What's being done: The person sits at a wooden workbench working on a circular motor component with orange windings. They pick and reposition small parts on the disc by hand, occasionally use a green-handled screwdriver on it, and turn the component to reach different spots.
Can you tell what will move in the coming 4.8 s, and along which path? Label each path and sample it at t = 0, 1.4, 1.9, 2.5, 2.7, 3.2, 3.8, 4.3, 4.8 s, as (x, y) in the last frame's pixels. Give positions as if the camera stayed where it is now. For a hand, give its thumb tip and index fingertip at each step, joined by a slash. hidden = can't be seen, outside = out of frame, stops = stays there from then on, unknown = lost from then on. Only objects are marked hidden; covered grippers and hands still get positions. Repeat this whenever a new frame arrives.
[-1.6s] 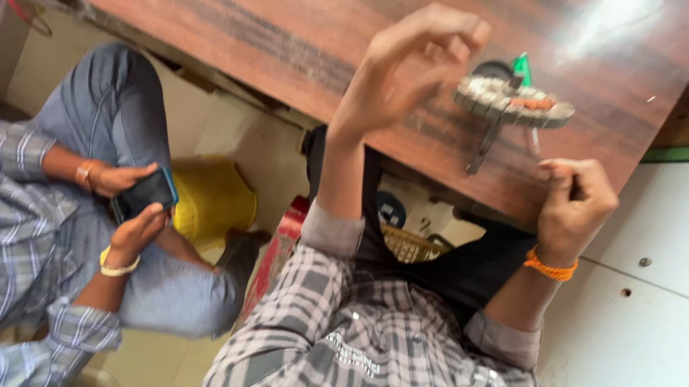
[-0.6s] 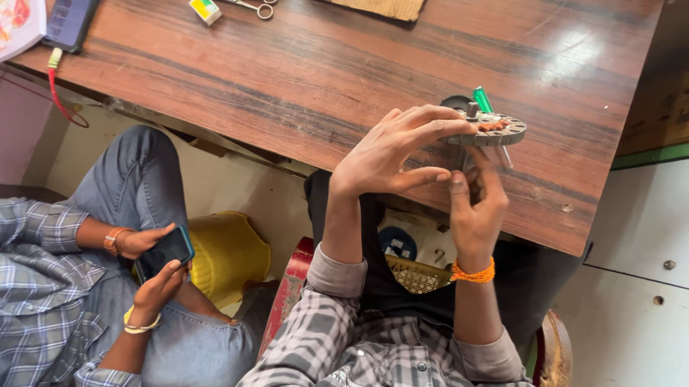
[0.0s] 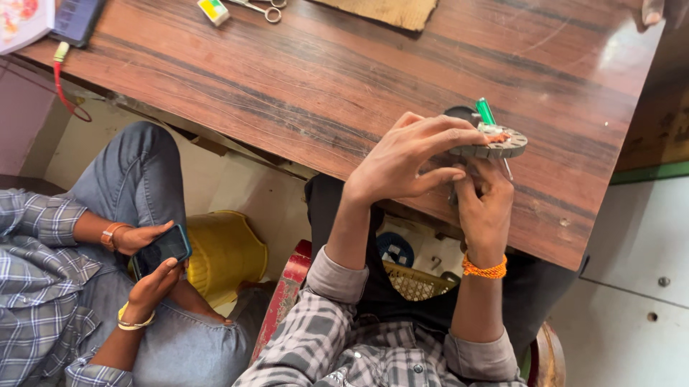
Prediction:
round slotted motor stator with copper windings: (486, 142) (486, 145) (483, 144) (488, 141) (485, 141) (493, 140) (499, 139) (489, 143) (488, 143)
left hand: (463, 177)/(483, 135) (467, 156)/(476, 129) (470, 157)/(480, 128) (465, 156)/(476, 126) (481, 151)/(484, 90) (482, 124)/(497, 123) (473, 130)/(481, 135) (476, 162)/(491, 126) (477, 159)/(486, 135)
right hand: (461, 172)/(463, 151) (502, 136)/(509, 134) (511, 137)/(518, 141) (518, 76)/(524, 75) (503, 75)/(514, 75) (507, 89)/(523, 91) (469, 174)/(476, 171) (498, 197)/(495, 191) (520, 157)/(527, 153)

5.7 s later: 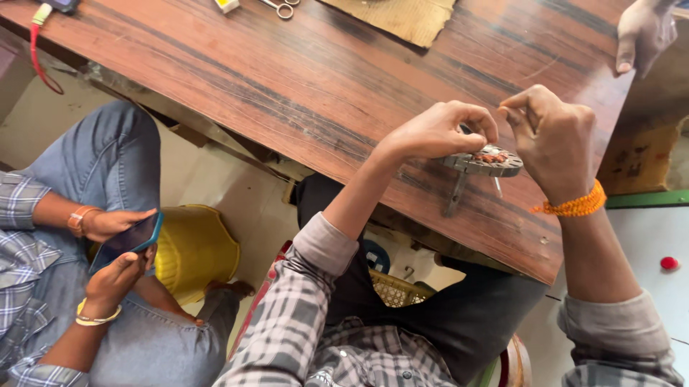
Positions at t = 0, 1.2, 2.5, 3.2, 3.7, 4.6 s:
left hand: (477, 149)/(489, 128) (469, 178)/(487, 148) (467, 173)/(479, 151) (475, 177)/(479, 148) (477, 148)/(487, 149) (475, 179)/(484, 151)
right hand: (504, 107)/(511, 110) (463, 210)/(459, 204) (503, 139)/(508, 140) (495, 116)/(503, 117) (492, 124)/(506, 123) (477, 207)/(475, 204)

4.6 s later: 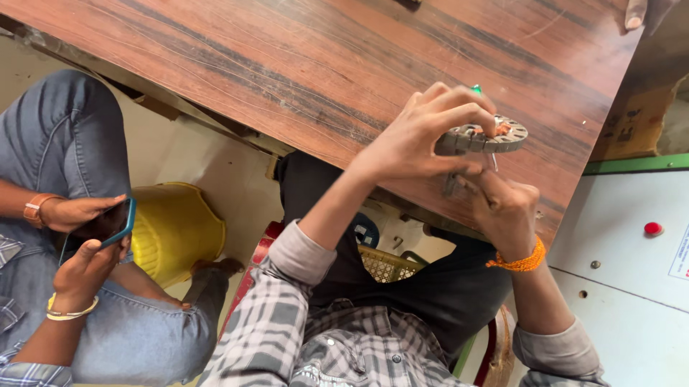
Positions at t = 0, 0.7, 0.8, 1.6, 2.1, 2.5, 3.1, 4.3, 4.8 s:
left hand: (469, 152)/(480, 121) (472, 152)/(490, 121) (473, 153)/(488, 122) (488, 122)/(474, 93) (485, 115)/(499, 114) (473, 130)/(481, 132) (459, 138)/(477, 107) (447, 144)/(475, 126) (457, 143)/(477, 124)
right hand: (469, 181)/(467, 177) (506, 140)/(515, 144) (507, 133)/(519, 139) (488, 70)/(501, 72) (489, 121)/(503, 115) (465, 176)/(471, 172) (491, 177)/(488, 175) (518, 141)/(524, 145) (512, 134)/(523, 130)

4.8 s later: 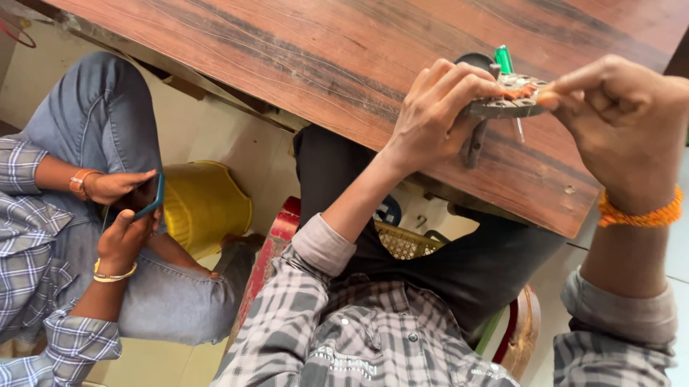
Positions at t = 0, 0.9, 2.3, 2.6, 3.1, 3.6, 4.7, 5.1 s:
round slotted motor stator with copper windings: (507, 97) (508, 94) (495, 90) (498, 90) (500, 87) (497, 86) (491, 87) (498, 89)
left hand: (479, 108)/(501, 84) (488, 114)/(498, 84) (491, 68)/(477, 42) (501, 74)/(502, 30) (492, 80)/(492, 79) (482, 98)/(489, 75) (472, 113)/(497, 83) (467, 122)/(478, 77)
right hand: (540, 93)/(553, 89) (548, 95)/(557, 89) (500, 20)/(509, 27) (505, 23)/(517, 29) (499, 136)/(501, 130) (497, 172)/(492, 166) (466, 129)/(472, 118) (495, 134)/(505, 129)

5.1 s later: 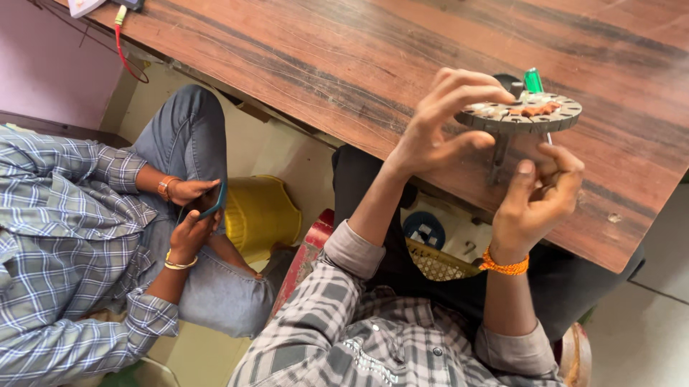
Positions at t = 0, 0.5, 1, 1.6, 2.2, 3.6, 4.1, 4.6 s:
round slotted motor stator with copper windings: (519, 112) (522, 114) (531, 110) (528, 104) (529, 101) (519, 104) (533, 102) (535, 105)
left hand: (488, 144)/(498, 101) (487, 140)/(490, 109) (514, 150)/(524, 103) (503, 123)/(523, 90) (516, 121)/(527, 86) (492, 117)/(511, 91) (513, 122)/(524, 88) (514, 119)/(522, 88)
right hand: (524, 156)/(536, 152) (491, 144)/(509, 136) (500, 141)/(503, 134) (540, 150)/(524, 151) (580, 150)/(553, 159) (554, 147)/(531, 158) (561, 146)/(538, 159) (552, 145)/(534, 155)

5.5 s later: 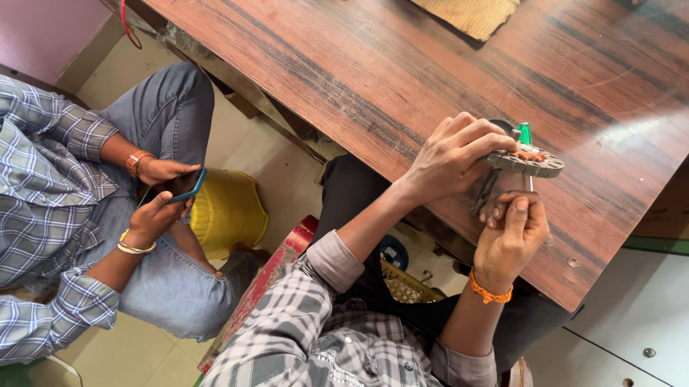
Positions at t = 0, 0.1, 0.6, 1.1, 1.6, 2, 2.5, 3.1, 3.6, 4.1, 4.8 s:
left hand: (494, 163)/(512, 144) (493, 163)/(512, 145) (498, 168)/(519, 146) (505, 170)/(521, 148) (525, 153)/(531, 134) (534, 153)/(537, 135) (512, 158)/(530, 152) (513, 160)/(529, 153) (518, 162)/(539, 151) (521, 169)/(535, 162) (505, 181)/(528, 153)
right hand: (524, 199)/(506, 204) (527, 202)/(508, 206) (625, 225)/(589, 242) (649, 153)/(619, 183) (611, 72)/(587, 98) (615, 72)/(596, 97) (571, 180)/(539, 194) (570, 199)/(545, 205) (593, 188)/(564, 204) (530, 203)/(509, 208) (599, 235)/(572, 245)

